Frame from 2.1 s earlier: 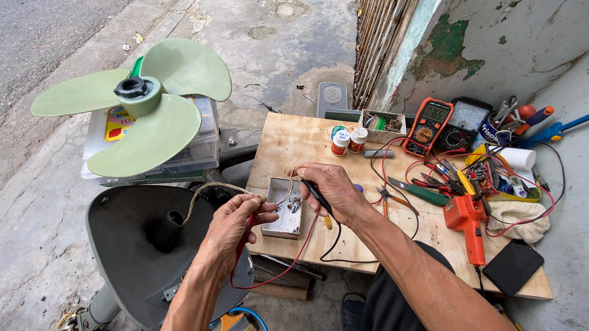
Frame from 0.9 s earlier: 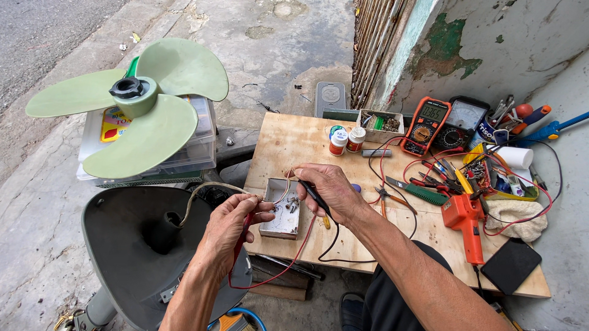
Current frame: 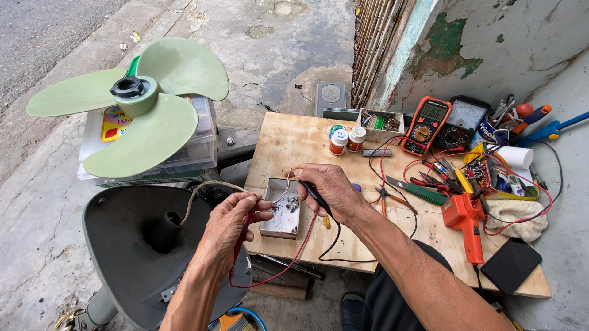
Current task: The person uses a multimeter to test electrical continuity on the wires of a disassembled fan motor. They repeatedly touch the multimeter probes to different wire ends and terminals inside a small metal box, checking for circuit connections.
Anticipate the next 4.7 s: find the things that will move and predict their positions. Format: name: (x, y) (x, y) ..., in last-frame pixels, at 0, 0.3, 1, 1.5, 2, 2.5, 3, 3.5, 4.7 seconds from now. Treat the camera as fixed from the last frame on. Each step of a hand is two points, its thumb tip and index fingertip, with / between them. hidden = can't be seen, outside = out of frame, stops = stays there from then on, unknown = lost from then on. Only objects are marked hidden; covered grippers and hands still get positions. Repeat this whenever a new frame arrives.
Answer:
right hand: (297, 173)/(287, 170) (297, 173)/(286, 169) (297, 174)/(287, 171) (296, 175)/(286, 172) (295, 175)/(284, 172) (295, 176)/(284, 171) (295, 175)/(284, 172) (293, 177)/(282, 175) (284, 178)/(292, 188)

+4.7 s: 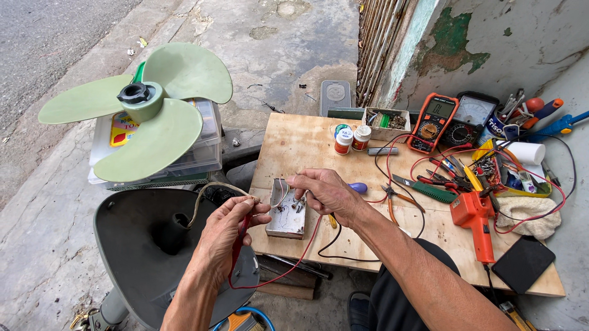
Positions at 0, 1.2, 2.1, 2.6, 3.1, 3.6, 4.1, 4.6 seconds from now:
black multimeter probe: (314, 199) (310, 191) (314, 198) (311, 186) (320, 196) (308, 202) stops
left hand: (253, 198)/(255, 202) (252, 199)/(254, 202) (242, 191)/(246, 187) (238, 188)/(244, 183) (233, 186)/(239, 182) (234, 190)/(241, 185) stops
right hand: (288, 180)/(296, 190) (288, 187)/(290, 182) (288, 194)/(291, 186) (289, 188)/(291, 181) (308, 176)/(295, 172) (290, 188)/(280, 184) stops

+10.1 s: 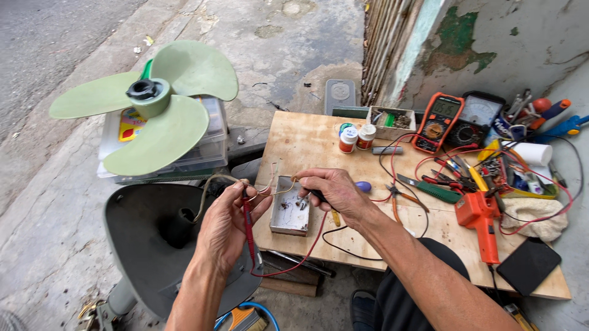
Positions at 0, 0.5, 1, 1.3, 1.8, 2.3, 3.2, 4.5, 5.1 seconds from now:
black multimeter probe: (318, 195) (318, 194) (318, 194) (318, 194) (319, 190) (297, 202) (304, 196) hidden hidden
right hand: (304, 183)/(293, 176) (303, 181)/(293, 176) (302, 182)/(293, 176) (302, 182)/(293, 176) (307, 176)/(299, 169) (279, 198)/(269, 180) (283, 188)/(275, 184) (284, 188)/(275, 187) (293, 171)/(283, 167)

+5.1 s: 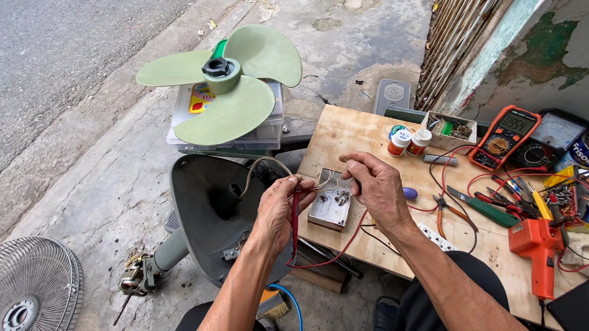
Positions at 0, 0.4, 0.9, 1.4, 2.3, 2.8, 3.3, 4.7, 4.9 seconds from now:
red multimeter probe: (295, 214) (295, 212) (295, 212) (294, 219) (291, 232) (294, 230) (296, 228) (295, 210) (294, 208)
black multimeter probe: hidden (336, 185) (334, 177) (330, 172) (342, 169) (345, 170) (347, 170) (350, 174) (350, 176)
beige fan cable with loose wire ends: (279, 163) (279, 165) (270, 160) (266, 159) (269, 159) (272, 159) (273, 159) (277, 161) (279, 161)
left hand: (296, 178)/(301, 177) (300, 177)/(304, 176) (295, 174)/(296, 176) (281, 174)/(287, 179) (285, 173)/(290, 176) (286, 172)/(292, 176) (289, 172)/(295, 176) stops
right hand: (350, 164)/(339, 159) (313, 186)/(317, 174) (318, 175)/(318, 175) (313, 168)/(316, 169) (325, 166)/(326, 167) (327, 167)/(329, 170) (330, 168)/(332, 170) stops

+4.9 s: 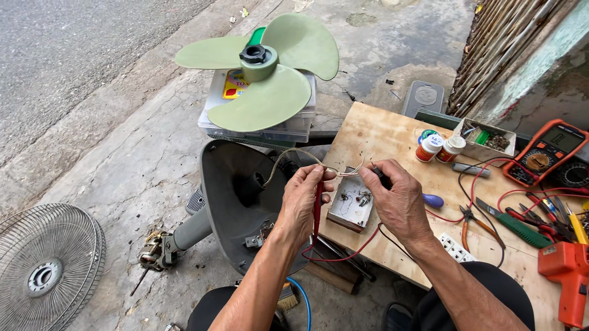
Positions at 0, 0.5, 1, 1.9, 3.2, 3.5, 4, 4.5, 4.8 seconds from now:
beige fan cable with loose wire ends: (308, 154) (309, 154) (310, 155) (313, 156) (323, 159) stops
left hand: (322, 167)/(324, 167) (323, 166)/(325, 166) (325, 165)/(328, 165) (331, 170)/(334, 167) (335, 169)/(333, 169) (334, 169)/(333, 170) (332, 170)/(332, 170) stops
right hand: (362, 167)/(363, 172) (365, 170)/(358, 167) (375, 168)/(365, 156) (370, 173)/(361, 164) (379, 175)/(368, 166) stops

